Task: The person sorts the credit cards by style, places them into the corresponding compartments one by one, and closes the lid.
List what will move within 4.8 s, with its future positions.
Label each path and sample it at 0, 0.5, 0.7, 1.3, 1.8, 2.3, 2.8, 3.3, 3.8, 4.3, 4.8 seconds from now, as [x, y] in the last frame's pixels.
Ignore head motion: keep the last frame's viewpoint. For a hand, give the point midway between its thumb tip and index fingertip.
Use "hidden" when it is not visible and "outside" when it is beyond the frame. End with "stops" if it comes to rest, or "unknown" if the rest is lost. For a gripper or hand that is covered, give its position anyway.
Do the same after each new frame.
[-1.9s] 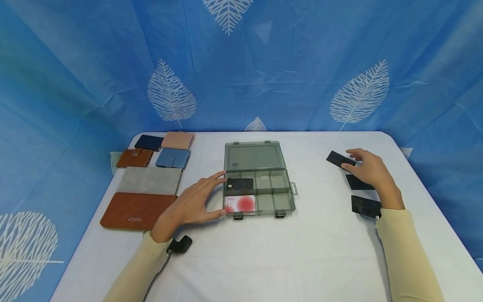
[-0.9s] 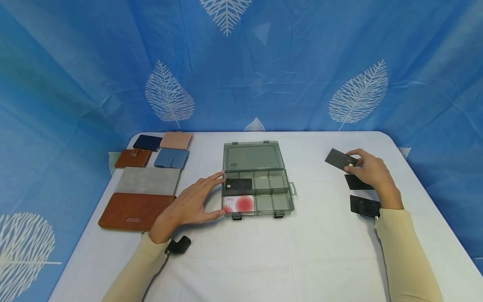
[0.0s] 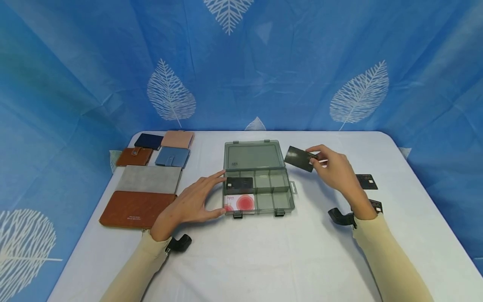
black credit card: [300, 159] [264, 171] [256, 178] [246, 182] [241, 184] stops
right hand: [312, 156] [272, 168] [264, 172] [255, 180] [249, 182] [250, 186] [275, 173] [321, 172] [352, 176] [371, 183] [375, 186]

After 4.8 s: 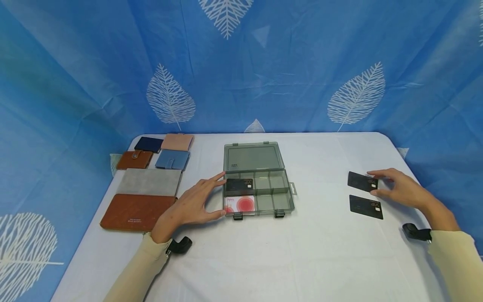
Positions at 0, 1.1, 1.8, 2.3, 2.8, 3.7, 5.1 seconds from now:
black credit card: [363, 182] [333, 174] [273, 176] [250, 183] [240, 185] stops
right hand: [373, 186] [346, 171] [284, 171] [258, 179] [254, 181] [251, 185] [356, 197]

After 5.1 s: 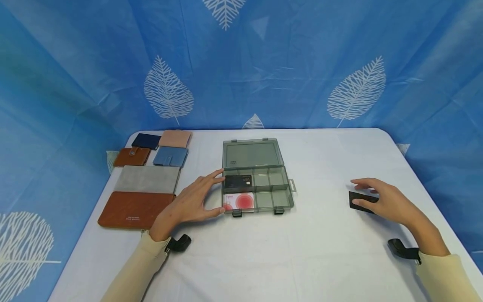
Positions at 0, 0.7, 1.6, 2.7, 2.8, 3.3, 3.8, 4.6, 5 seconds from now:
black credit card: [365, 203] [365, 203] [348, 194] [258, 173] [254, 175] [239, 179] [237, 180] [241, 178] [241, 178]
right hand: [355, 193] [378, 207] [362, 191] [269, 169] [264, 170] [252, 176] [247, 181] [268, 152] [283, 144]

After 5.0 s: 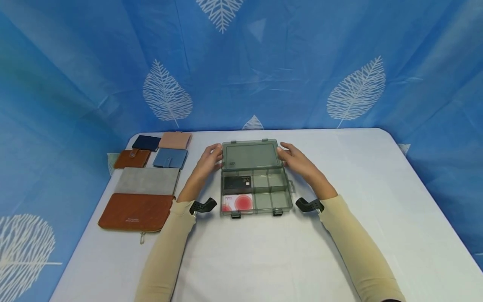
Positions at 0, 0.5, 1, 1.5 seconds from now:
translucent gray compartment box lid: [251, 154] [253, 148] [254, 178] [257, 179]
left hand: [220, 144] [221, 135] [235, 194] [238, 202]
right hand: [281, 145] [286, 135] [284, 192] [281, 199]

